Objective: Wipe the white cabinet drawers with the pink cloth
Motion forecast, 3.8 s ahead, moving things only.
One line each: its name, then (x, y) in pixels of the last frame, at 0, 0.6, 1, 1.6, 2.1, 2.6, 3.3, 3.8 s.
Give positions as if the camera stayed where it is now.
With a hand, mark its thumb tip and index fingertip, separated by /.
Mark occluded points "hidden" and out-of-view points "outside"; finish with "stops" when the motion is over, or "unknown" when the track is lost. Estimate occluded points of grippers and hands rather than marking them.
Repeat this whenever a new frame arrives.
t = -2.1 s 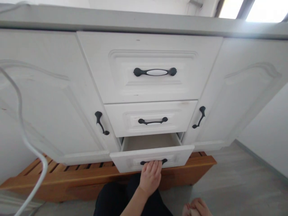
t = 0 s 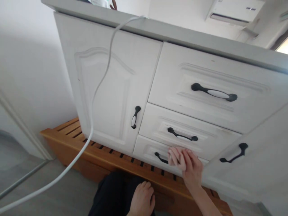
pink cloth: (184, 168) (139, 151) (164, 163) (165, 183) (135, 154) (150, 164) (191, 183) outside
left hand: (151, 196)/(153, 198) (147, 192)/(150, 194) (147, 193)/(150, 196) (151, 193)/(153, 197) (146, 192)/(149, 197) (146, 186)/(148, 193) (150, 189)/(151, 195) outside/(171, 206)

